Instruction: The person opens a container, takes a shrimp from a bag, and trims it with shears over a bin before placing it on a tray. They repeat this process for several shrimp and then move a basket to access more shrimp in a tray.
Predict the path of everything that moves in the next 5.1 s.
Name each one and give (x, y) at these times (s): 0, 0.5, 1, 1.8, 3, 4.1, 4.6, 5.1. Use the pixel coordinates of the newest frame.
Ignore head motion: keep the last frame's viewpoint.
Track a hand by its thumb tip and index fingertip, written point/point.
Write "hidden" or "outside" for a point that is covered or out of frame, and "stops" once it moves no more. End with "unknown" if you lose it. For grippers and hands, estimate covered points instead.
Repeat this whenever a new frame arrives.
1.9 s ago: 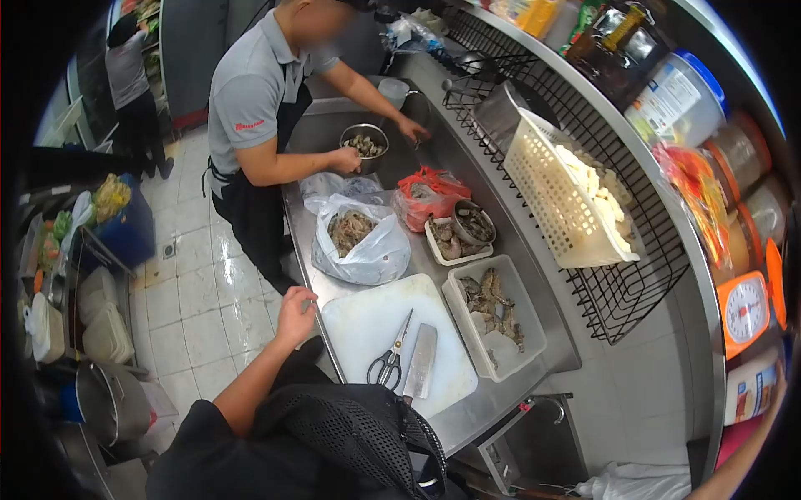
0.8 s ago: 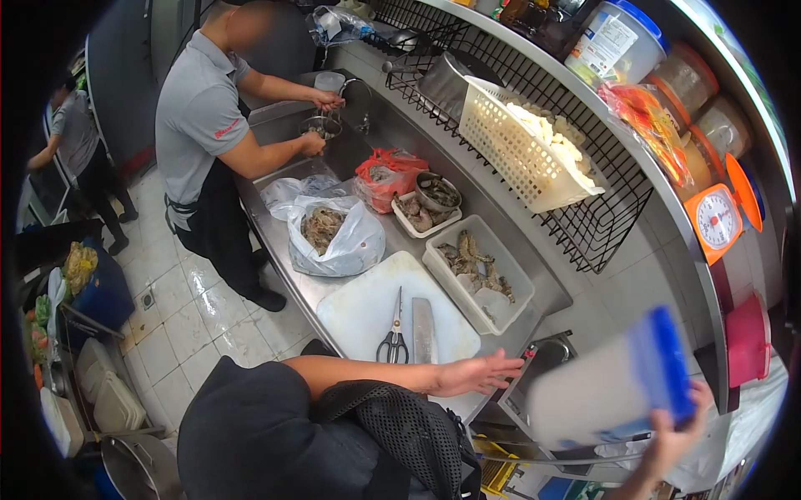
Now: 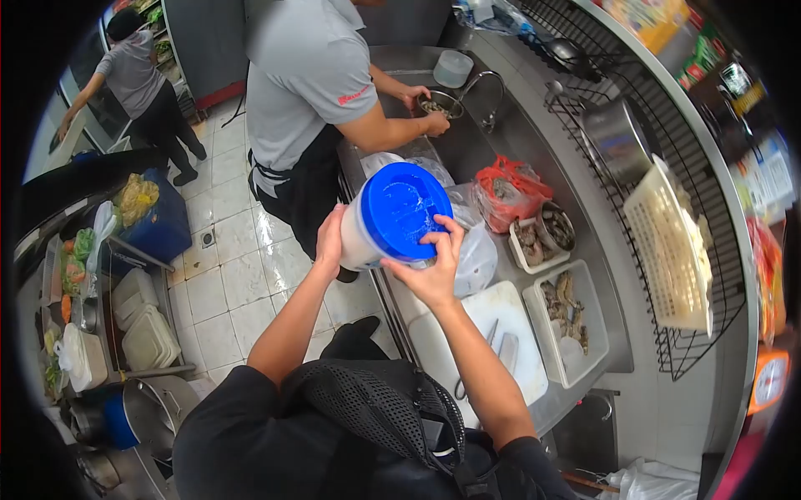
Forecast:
translucent plastic tub of white powder: (373, 227) (410, 201) (416, 204) (428, 196) stops
round blue lid: (407, 211) (426, 192) (429, 189) (452, 284) (509, 312) stops
black-handled kitchen shears: (476, 362) (476, 362) (476, 362) (476, 362) (476, 362) (472, 376) (484, 407) (489, 448)
raw whole shrimp: hidden hidden hidden hidden hidden (475, 242) (484, 350) (478, 377)
left hand: (337, 206)/(352, 210) (380, 189)/(374, 187) (441, 170)/(451, 157) (458, 265)/(468, 272) (480, 225)/(482, 223) (471, 246)/(474, 236) (466, 357)/(475, 350) (475, 369)/(486, 376)
right hand: (388, 260)/(425, 243) (405, 217)/(436, 203) (395, 217)/(452, 196) (469, 314)/(476, 304) (457, 404)/(466, 399) (466, 399)/(483, 389) (468, 428)/(494, 411) (486, 448)/(498, 441)

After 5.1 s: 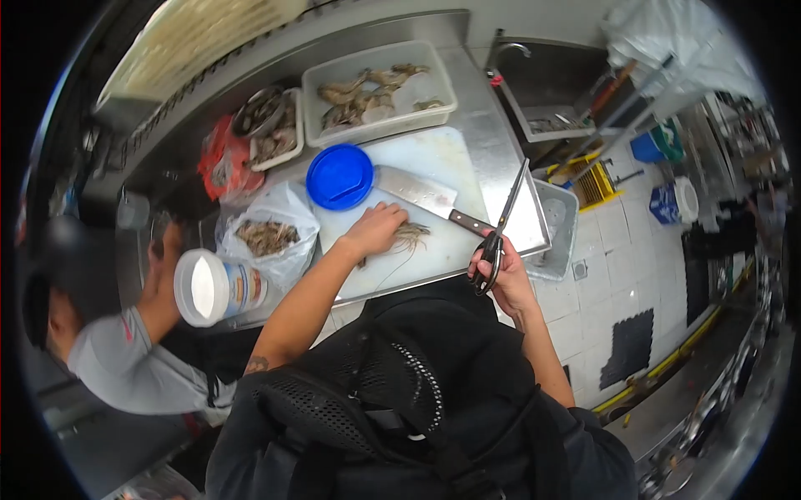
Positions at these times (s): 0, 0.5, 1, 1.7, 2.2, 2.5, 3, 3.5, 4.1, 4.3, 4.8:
black-handled kitchen shears: (498, 235) (609, 273) (627, 276) (601, 262) (592, 261) (590, 248) (586, 248) (570, 261) (547, 227) (546, 219) (523, 232)
raw whole shrimp: (403, 231) (615, 168) (634, 223) (614, 223) (590, 192) (578, 182) (578, 191) (476, 141) hidden hidden hidden
left hand: (392, 235)/(405, 219) (609, 177)/(615, 159) (630, 228)/(636, 218) (609, 224)/(616, 217) (591, 193)/(590, 187) (582, 173)/(583, 172) (584, 181)/(581, 178) (459, 130)/(463, 124) (344, 179)/(341, 169) (253, 233)/(253, 230) (262, 249)/(264, 243)
right hand: (478, 265)/(483, 233) (616, 293)/(587, 263) (638, 298)/(617, 263) (611, 266)/(593, 257) (591, 258)/(584, 257) (575, 263)/(600, 256) (571, 260)/(594, 253) (573, 255)/(567, 266) (540, 222)/(541, 226) (541, 212)/(542, 218) (513, 224)/(513, 229)

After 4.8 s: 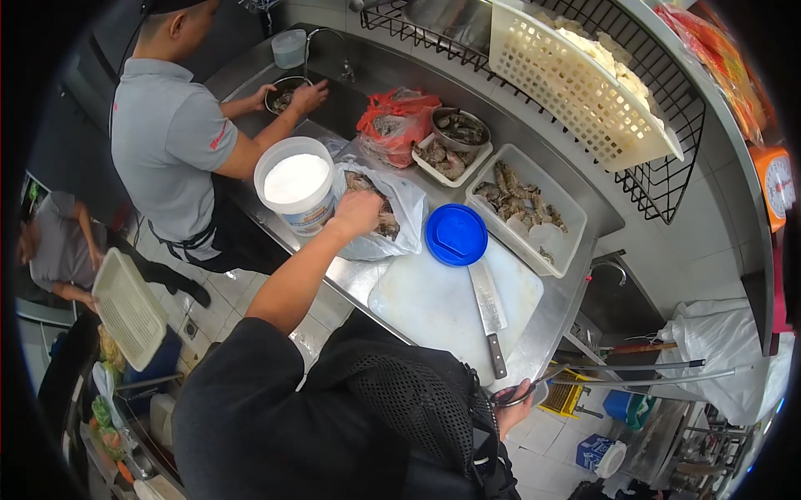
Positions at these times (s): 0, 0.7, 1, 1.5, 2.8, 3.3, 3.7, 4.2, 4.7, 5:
black-handled kitchen shears: (528, 390) (529, 403) (528, 413) (531, 434) (558, 446) (549, 444) (553, 438) (551, 427) (518, 432) (535, 428)
raw whole shrimp: hidden (478, 309) (500, 327) (502, 331) (594, 420) (582, 419) (582, 401) (578, 397) (559, 357) hidden
left hand: (368, 214)/(372, 212) (449, 326)/(447, 326) (493, 319)/(502, 320) (496, 327)/(507, 325) (592, 414)/(599, 414) (581, 410)/(587, 415) (587, 400)/(584, 397) (584, 396)/(579, 393) (564, 357)/(555, 346) (569, 259)/(554, 246)
right hand: (528, 380)/(523, 382) (527, 396)/(524, 398) (527, 406)/(525, 409) (530, 430)/(528, 429) (563, 457)/(554, 436) (549, 440)/(547, 435) (537, 434)/(556, 442) (533, 430)/(556, 435) (531, 432)/(519, 426) (544, 425)/(535, 425)

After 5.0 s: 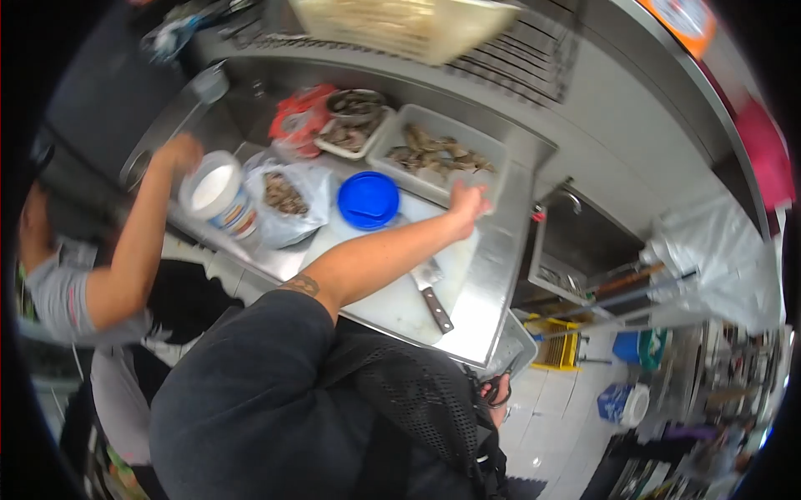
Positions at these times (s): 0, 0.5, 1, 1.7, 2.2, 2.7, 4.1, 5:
black-handled kitchen shears: (499, 381) (476, 335) (451, 317) (448, 316) (459, 329) (501, 352) (533, 415) (519, 398)
raw whole shrimp: hidden hidden hidden (355, 209) (350, 240) (447, 278) (564, 379) (551, 341)
left hand: (481, 187)/(466, 181) (283, 184)/(283, 184) (284, 206)/(284, 204) (324, 210)/(326, 212) (331, 246)/(333, 234) (446, 278)/(456, 273) (567, 373)/(570, 372) (556, 329)/(557, 334)
right hand: (509, 376)/(500, 378) (478, 318)/(474, 326) (447, 311)/(444, 321) (443, 311)/(441, 318) (451, 326)/(450, 328) (496, 352)/(494, 347) (535, 425)/(525, 404) (497, 401)/(529, 407)

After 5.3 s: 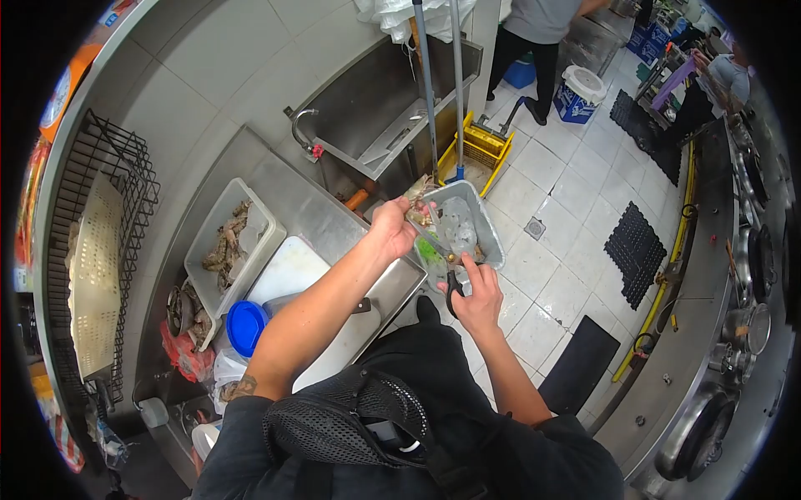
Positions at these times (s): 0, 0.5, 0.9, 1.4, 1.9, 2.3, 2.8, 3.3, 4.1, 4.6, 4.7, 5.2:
black-handled kitchen shears: (451, 262) (450, 263) (465, 296) (422, 272) (319, 317) (329, 324) (350, 316) (356, 322) (331, 313) (342, 318) (346, 315) (355, 310)
raw whole shrimp: (418, 204) (412, 209) (308, 253) hidden hidden hidden hidden hidden hidden hidden hidden hidden
left hand: (406, 197)/(418, 196) (403, 208)/(413, 204) (296, 250)/(300, 246) (282, 278)/(291, 269) (216, 401)/(214, 399) (218, 392)/(213, 391) (206, 375)/(197, 361) (174, 367)/(167, 359) (227, 387)/(226, 381) (251, 368)/(248, 360) (261, 365)/(259, 358) (249, 362)/(247, 362)
right hand: (445, 284)/(465, 256) (437, 281)/(454, 263) (461, 293)/(466, 305) (407, 277)/(415, 277) (311, 341)/(317, 318) (313, 341)/(323, 317) (340, 342)/(353, 318) (340, 328)/(349, 312) (322, 336)/(330, 311) (330, 341)/(342, 318) (335, 339)/(346, 317) (345, 331)/(353, 311)

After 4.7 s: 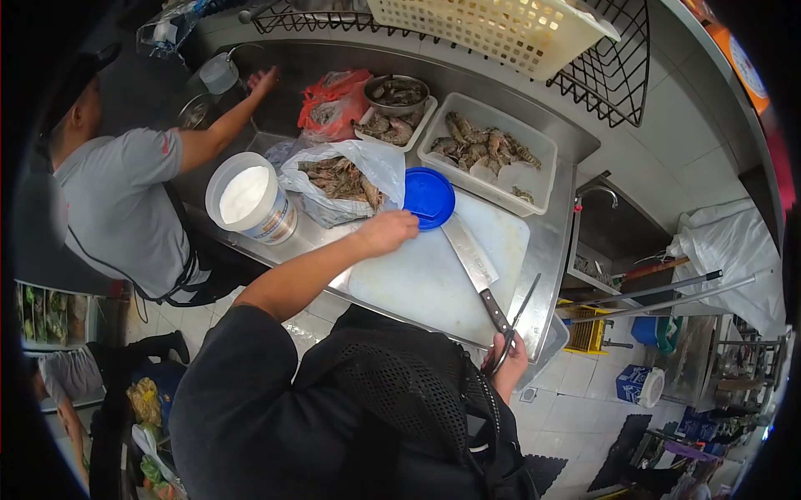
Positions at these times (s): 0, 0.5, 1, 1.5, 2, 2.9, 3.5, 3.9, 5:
round blue lid: (424, 199) (424, 199) (424, 199) (423, 196) (449, 183) (238, 188) (245, 186) (258, 192) hidden
black-handled kitchen shears: (512, 330) (520, 337) (515, 322) (518, 330) (508, 299) (462, 251) (460, 250) (474, 255) (474, 255)
raw whole shrimp: hidden hidden (401, 260) (442, 317) stops
left hand: (402, 239)/(411, 235) (412, 230)/(407, 225) (435, 294)/(434, 291) (437, 234)/(436, 227) (427, 187)/(417, 163) (233, 147)/(206, 118) (238, 159)/(225, 148) (241, 186)/(242, 174) unknown
right hand: (496, 334)/(507, 329) (506, 340)/(517, 335) (498, 327)/(512, 320) (503, 337)/(514, 331) (492, 321)/(509, 306) (482, 278)/(484, 264) (469, 274)/(474, 264) (443, 274)/(450, 262) (777, 318)/(782, 276)

